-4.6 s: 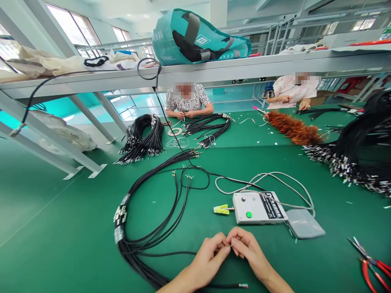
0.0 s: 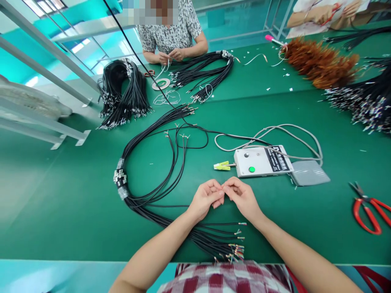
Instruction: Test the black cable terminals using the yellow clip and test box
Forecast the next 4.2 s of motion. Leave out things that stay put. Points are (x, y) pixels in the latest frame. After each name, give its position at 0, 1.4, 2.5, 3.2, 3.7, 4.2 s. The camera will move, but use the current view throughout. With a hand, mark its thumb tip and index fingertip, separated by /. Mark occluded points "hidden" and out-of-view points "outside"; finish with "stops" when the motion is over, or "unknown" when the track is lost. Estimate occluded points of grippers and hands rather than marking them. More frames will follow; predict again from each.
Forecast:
black cable with stripped wire ends: (173, 206) (174, 212) (173, 216) (180, 217) (225, 192) (226, 191)
left hand: (227, 189)/(221, 192) (234, 195)/(234, 188) (227, 187)/(224, 191) (230, 191)/(230, 191) (226, 192)/(223, 195) unknown
right hand: (224, 187)/(223, 188) (224, 194)/(226, 195) (225, 191)/(229, 196) (224, 192)/(228, 195) (224, 193)/(228, 195) (228, 194)/(230, 196)

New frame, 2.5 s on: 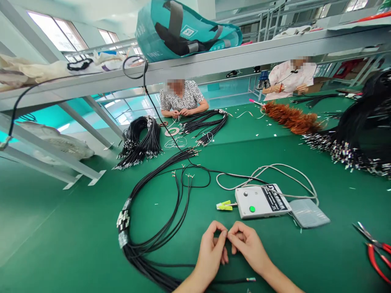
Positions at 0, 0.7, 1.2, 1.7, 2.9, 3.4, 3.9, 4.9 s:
black cable with stripped wire ends: (174, 265) (181, 266) (227, 234) (228, 234) (168, 237) (170, 237) (171, 235) (168, 238)
right hand: (226, 232)/(231, 239) (225, 233)/(230, 238) (226, 235)/(230, 239) (230, 237)/(232, 240) (228, 202)/(228, 205) (228, 201)/(229, 206) (228, 203)/(228, 204) (257, 215)/(252, 209)

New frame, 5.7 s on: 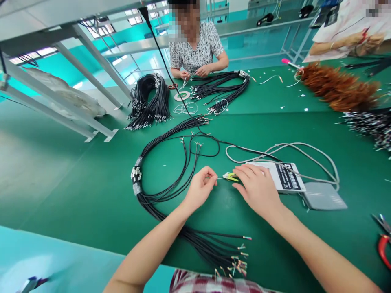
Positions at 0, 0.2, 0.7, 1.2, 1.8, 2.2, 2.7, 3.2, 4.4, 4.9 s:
black cable with stripped wire ends: (177, 195) (175, 195) (177, 194) (178, 193) (178, 197) (173, 198) (163, 192) (181, 192) stops
left hand: (220, 176)/(215, 180) (217, 174)/(214, 178) (219, 175)/(218, 178) (221, 174)/(220, 177) (221, 175)/(219, 178) (209, 168)/(207, 171) (191, 166)/(192, 163) (213, 243)/(214, 242) (225, 199)/(228, 203) (226, 198)/(228, 204)
right hand: (235, 181)/(233, 173) (235, 178)/(235, 176) (239, 174)/(237, 178) (238, 176)/(236, 177) (268, 197)/(265, 196) (263, 202)/(265, 199) (254, 214)/(251, 206) (253, 213)/(250, 206) (234, 187)/(230, 189) (237, 194)/(232, 196)

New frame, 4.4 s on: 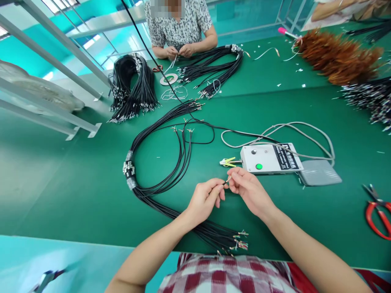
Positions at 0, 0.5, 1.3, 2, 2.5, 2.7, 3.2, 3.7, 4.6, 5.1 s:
left hand: (224, 184)/(227, 189) (224, 184)/(227, 189) (228, 189)/(227, 192) (227, 188)/(225, 191) (228, 188)/(224, 191) (229, 188)/(223, 190) (229, 189)/(224, 191) (229, 188)/(223, 190) (229, 187)/(221, 189) (237, 185)/(233, 183)
right hand: (232, 173)/(228, 175) (235, 179)/(230, 182) (239, 181)/(234, 181) (239, 184)/(235, 189) (235, 184)/(233, 189) (233, 186)/(232, 190) (235, 183)/(232, 189) (235, 188)/(233, 188) (227, 183)/(227, 185) (228, 185)/(229, 189)

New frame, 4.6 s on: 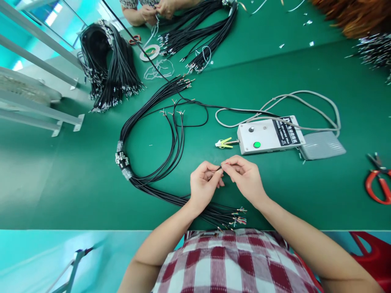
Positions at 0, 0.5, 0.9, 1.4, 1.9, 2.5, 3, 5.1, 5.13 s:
black cable with stripped wire ends: (176, 196) (175, 198) (175, 199) (177, 199) (173, 199) (165, 193) (168, 193) (161, 148) (161, 148)
left hand: (226, 168)/(218, 172) (234, 166)/(229, 164) (231, 163)/(225, 166) (227, 168)/(227, 171) (222, 164)/(223, 168) (212, 145)/(209, 147) (215, 144)/(212, 147) (170, 153)/(169, 151) (180, 165)/(179, 162)
right hand: (223, 165)/(224, 167) (224, 167)/(226, 170) (228, 167)/(230, 174) (233, 167)/(232, 170) (227, 162)/(229, 165) (232, 140)/(231, 144) (233, 139)/(232, 144) (228, 214)/(220, 204) (230, 214)/(221, 204)

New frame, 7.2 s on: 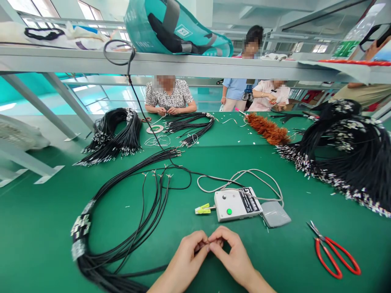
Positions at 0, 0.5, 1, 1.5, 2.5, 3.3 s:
black cable with stripped wire ends: (148, 271) (139, 274) (141, 270) (138, 270) (145, 267) (145, 265)
left hand: (211, 243)/(207, 253) (205, 240)/(203, 246) (203, 239)/(198, 244) (203, 240)/(201, 241) (204, 238)/(203, 234) (198, 230)/(196, 236)
right hand: (209, 242)/(208, 244) (205, 234)/(204, 238) (208, 233)/(205, 237) (203, 237)/(205, 242) (197, 239)/(199, 243) (198, 236)/(200, 242)

